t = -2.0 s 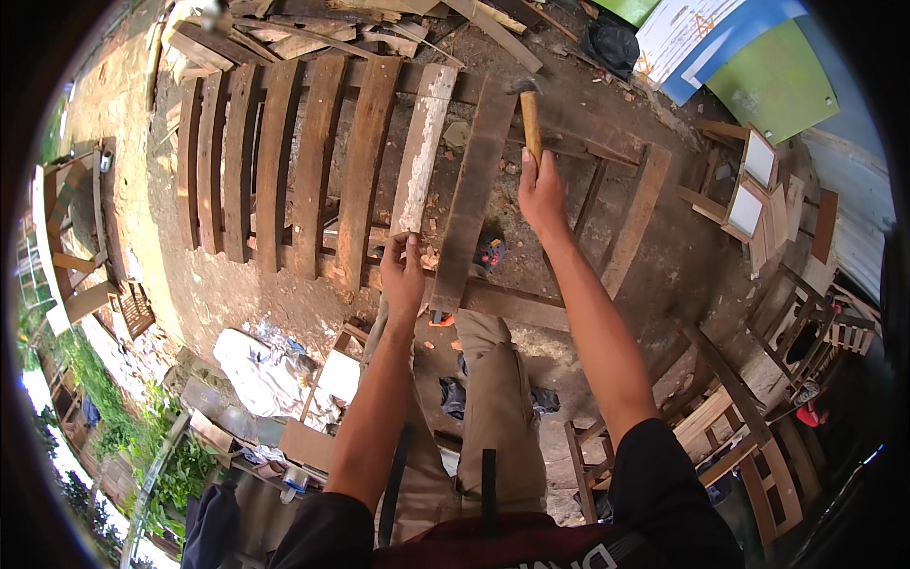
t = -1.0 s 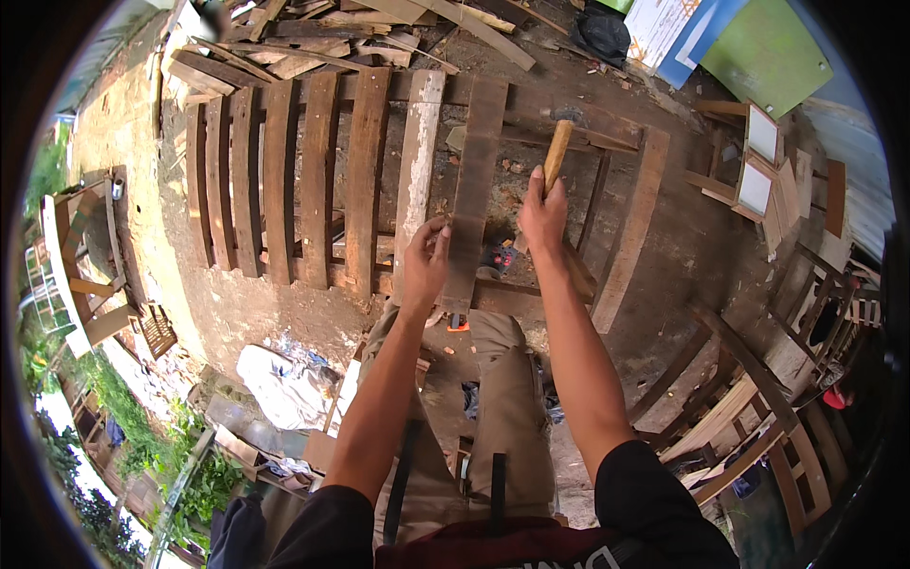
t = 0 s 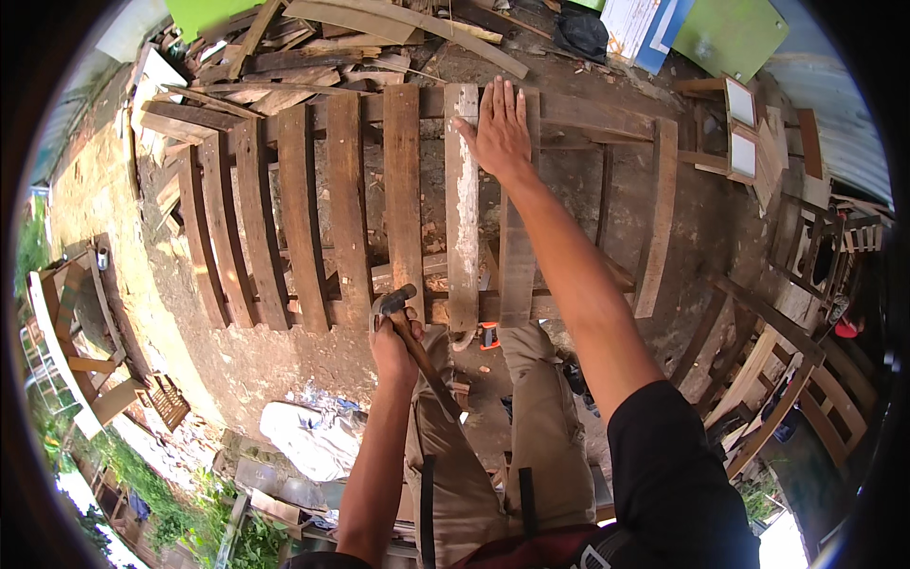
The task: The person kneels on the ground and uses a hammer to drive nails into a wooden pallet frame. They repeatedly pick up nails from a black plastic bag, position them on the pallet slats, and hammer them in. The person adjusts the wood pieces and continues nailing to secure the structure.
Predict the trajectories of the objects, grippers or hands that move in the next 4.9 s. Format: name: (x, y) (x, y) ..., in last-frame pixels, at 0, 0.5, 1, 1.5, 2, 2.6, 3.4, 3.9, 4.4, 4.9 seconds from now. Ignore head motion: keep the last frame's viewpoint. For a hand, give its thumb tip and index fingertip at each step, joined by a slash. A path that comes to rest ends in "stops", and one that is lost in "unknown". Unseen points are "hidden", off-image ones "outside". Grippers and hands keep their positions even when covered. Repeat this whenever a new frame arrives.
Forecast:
claw hammer with wooden handle: (408, 339) (411, 331) (518, 324) (598, 255) (583, 267) (573, 213) (570, 126) (566, 138) (552, 112) (547, 123)
small metal nail: hidden hidden hidden (502, 108) (511, 86) (510, 85) (514, 88) stops
left hand: (385, 312)/(395, 295) (384, 302)/(393, 285) (499, 309)/(507, 310) (508, 112)/(498, 111) (514, 87)/(499, 84) (515, 86)/(498, 83) (514, 93)/(502, 87) (517, 92)/(503, 85) (517, 95)/(509, 87) (519, 95)/(511, 89)
right hand: (453, 121)/(489, 83) (459, 126)/(487, 90) (514, 357)/(508, 356) (582, 277)/(567, 285) (568, 293)/(562, 306) (560, 242)/(551, 257) (560, 156)/(557, 174) (557, 167)/(555, 183) (551, 143)/(552, 156) (547, 151)/(553, 164)

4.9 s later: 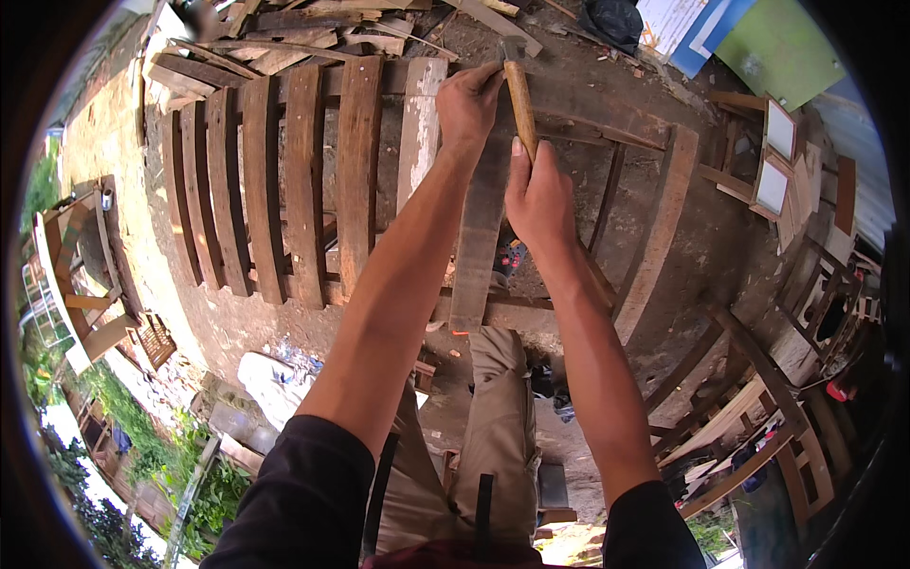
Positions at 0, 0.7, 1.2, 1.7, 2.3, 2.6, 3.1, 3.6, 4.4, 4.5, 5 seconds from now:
claw hammer with wooden handle: (522, 111) (533, 119) (565, 119) (607, 128) (582, 128) (549, 129) (594, 140) (658, 199) (610, 196) (555, 131) (651, 120)
left hand: (503, 74)/(496, 66) (486, 129)/(471, 132) (484, 135)/(469, 131) (486, 139)/(469, 134) stops
right hand: (516, 145)/(524, 160) (527, 158)/(532, 169) (549, 157)/(548, 159) (568, 155)/(561, 166) (572, 166)/(572, 179) (550, 166)/(559, 180) (568, 174)/(566, 189) (583, 192)/(571, 185) (558, 178)/(565, 196) (559, 165)/(565, 180) (603, 148)/(593, 162)

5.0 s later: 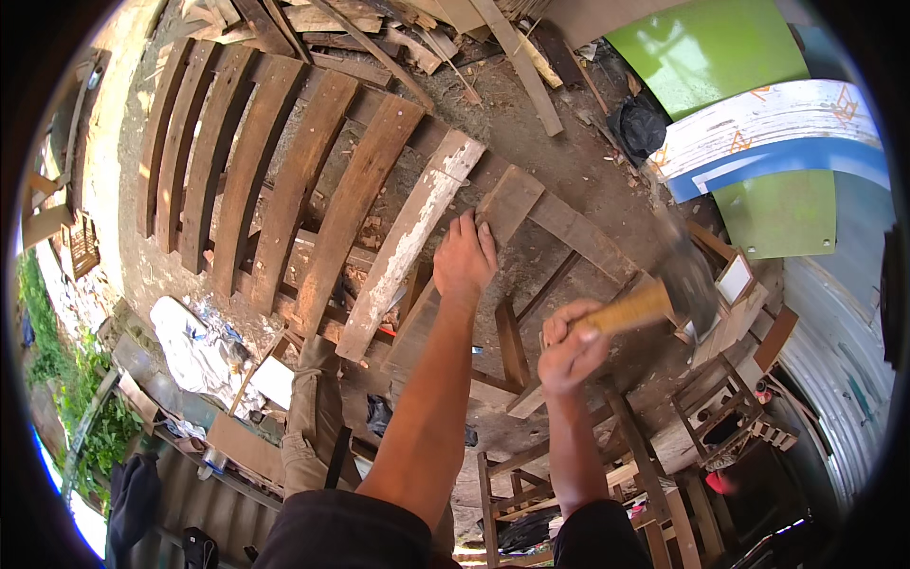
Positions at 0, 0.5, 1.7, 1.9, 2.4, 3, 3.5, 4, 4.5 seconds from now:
claw hammer with wooden handle: (628, 309) (569, 331) (523, 242) (581, 362) (565, 288) (620, 315) (550, 289) (554, 243) (624, 336)
right hand: (580, 317)/(566, 314) (534, 307)/(529, 302) (528, 287)/(519, 296) (546, 347)/(526, 335) (556, 308)/(538, 312) (565, 316)/(542, 314) (535, 288)/(525, 303) (546, 292)/(529, 305) (582, 348)/(545, 334)

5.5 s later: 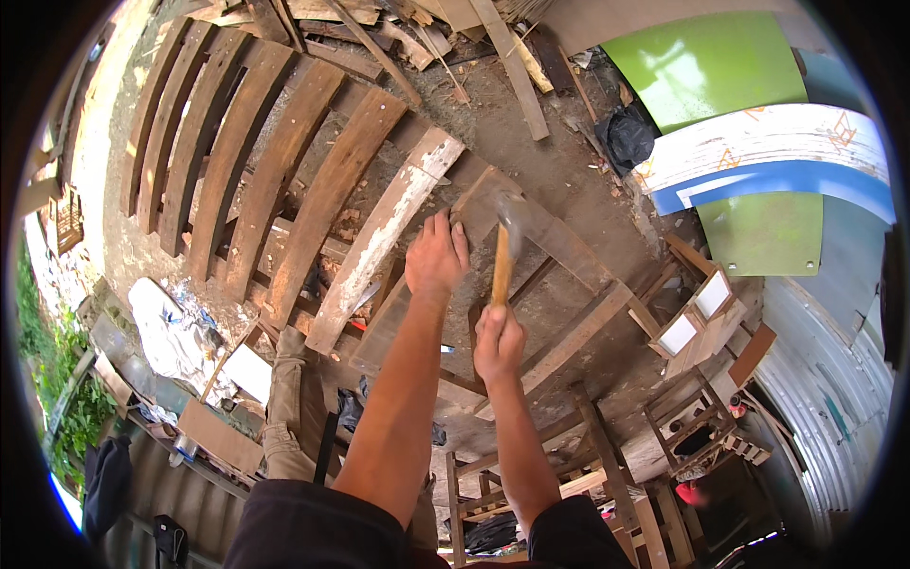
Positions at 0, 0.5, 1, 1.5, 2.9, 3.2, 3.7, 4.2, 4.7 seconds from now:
claw hammer with wooden handle: (502, 263) (530, 336) (509, 269) (519, 252) (533, 292) (481, 331) (385, 388) (285, 420) (280, 409)
left hand: (459, 227)/(447, 211) (459, 225)/(447, 210) (459, 224)/(447, 209) (460, 223)/(448, 208) (470, 207)/(449, 205) (460, 211)/(441, 202) (323, 358)/(326, 353) (300, 423)/(305, 419) (292, 421)/(287, 412)
right hand: (498, 313)/(485, 324) (498, 329)/(484, 327) (496, 292)/(486, 296) (509, 295)/(496, 311) (515, 313)/(485, 329) (459, 357)/(438, 362) (352, 408)/(341, 399) (257, 438)/(265, 434) (302, 431)/(300, 427)

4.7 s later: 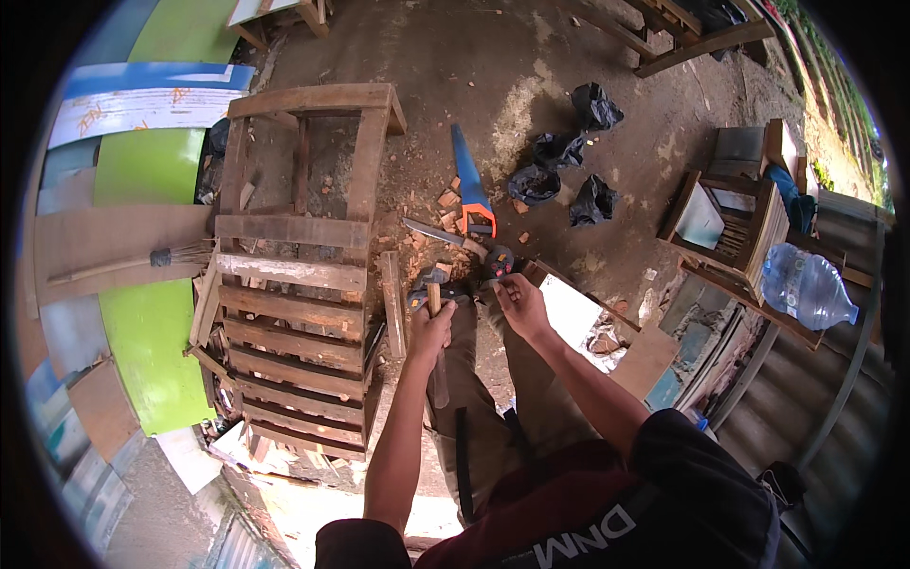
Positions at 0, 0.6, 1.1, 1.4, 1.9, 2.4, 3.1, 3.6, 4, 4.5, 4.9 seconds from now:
claw hammer with wooden handle: (435, 316) (477, 253) (489, 234) (473, 243) (412, 260) (333, 329) (327, 257) (325, 209) (325, 206) (305, 193) (313, 198)
small metal nail: hidden hidden hidden (545, 189) (441, 252) hidden hidden (253, 242) (231, 232) stops
left hand: (454, 301)/(451, 306) (488, 249)/(485, 253) (501, 229)/(496, 241) (485, 241)/(482, 249) (425, 243)/(431, 248) (338, 312)/(350, 312) (317, 303)/(328, 290) (251, 243)/(255, 243) (230, 234)/(236, 235) (224, 234)/(225, 233) (224, 235)/(224, 235)
right hand: (496, 285)/(502, 286) (541, 215)/(549, 209) (538, 179)/(545, 175) (543, 192)/(546, 189) (440, 260)/(441, 262) (365, 340)/(375, 334) (345, 288)/(362, 283) (336, 237)/(360, 230) (332, 234)/(356, 226) (314, 221)/(336, 216) (323, 226)/(345, 220)

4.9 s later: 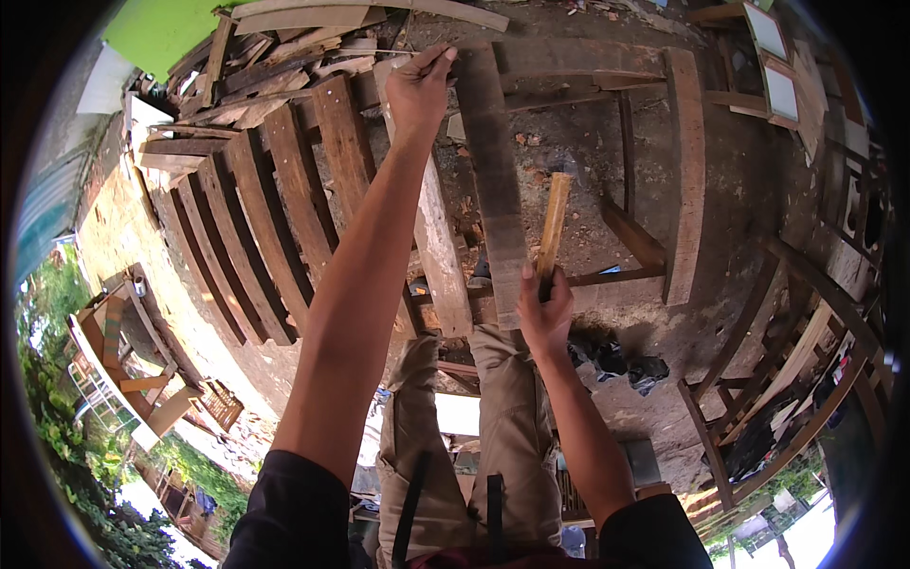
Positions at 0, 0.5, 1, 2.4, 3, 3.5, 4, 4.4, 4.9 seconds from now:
claw hammer with wooden handle: (553, 225) (550, 218) (534, 112) (498, 98) (511, 111) (538, 113) (556, 148) (562, 171) (526, 109)
left hand: (452, 51)/(450, 46) (455, 53)/(450, 48) (463, 61)/(454, 55) (410, 114)/(378, 96) (420, 121)/(387, 107) (421, 123)/(387, 109) stops
right hand: (523, 270)/(529, 281) (520, 263)/(526, 274) (524, 167)/(532, 182) (509, 152)/(525, 167) (511, 164)/(524, 167) (521, 167)/(531, 173) (514, 171)/(526, 175) (515, 174)/(527, 177) (530, 156)/(543, 181)

